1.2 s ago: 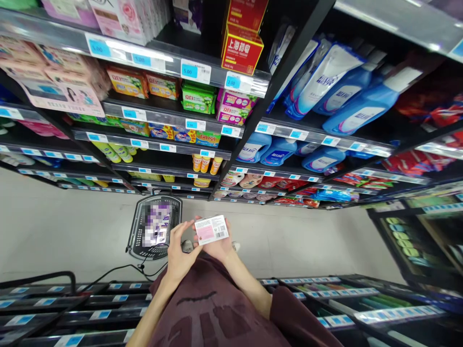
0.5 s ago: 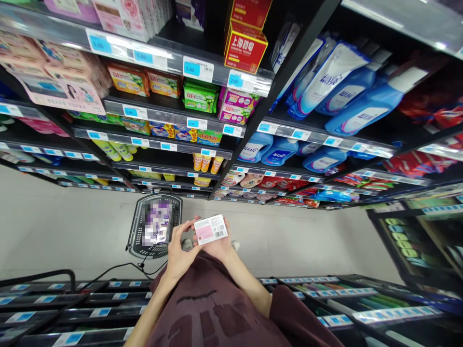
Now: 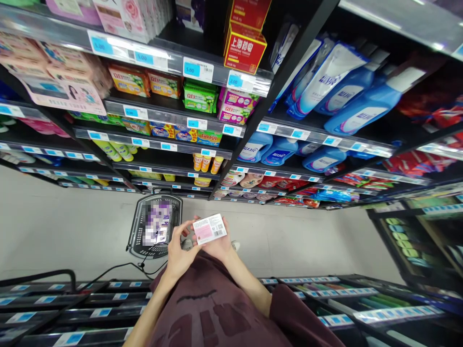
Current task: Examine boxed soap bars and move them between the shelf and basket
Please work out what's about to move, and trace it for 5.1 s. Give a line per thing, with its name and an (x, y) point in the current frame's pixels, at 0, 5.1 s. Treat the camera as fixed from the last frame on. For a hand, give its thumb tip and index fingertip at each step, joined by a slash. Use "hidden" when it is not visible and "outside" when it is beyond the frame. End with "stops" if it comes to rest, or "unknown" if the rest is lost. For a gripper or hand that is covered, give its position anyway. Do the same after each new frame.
left hand: (198, 241)/(190, 222) (140, 232)/(147, 228)
right hand: (219, 215)/(196, 218) (133, 8)/outside

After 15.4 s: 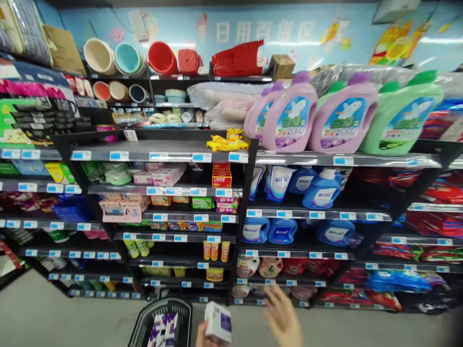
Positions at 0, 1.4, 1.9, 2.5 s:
purple and white LUX soap box: hidden (253, 324) (296, 340) (262, 318)
right hand: (270, 313)/(278, 292) outside/(262, 310) outside/(299, 321) (271, 323)/(263, 309)

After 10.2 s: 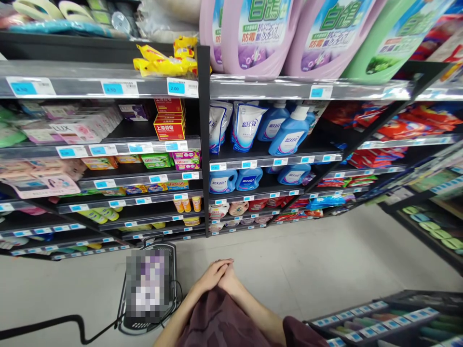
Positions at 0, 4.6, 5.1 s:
left hand: (227, 265)/(233, 259) (228, 269)/(235, 264) (227, 278)/(234, 270)

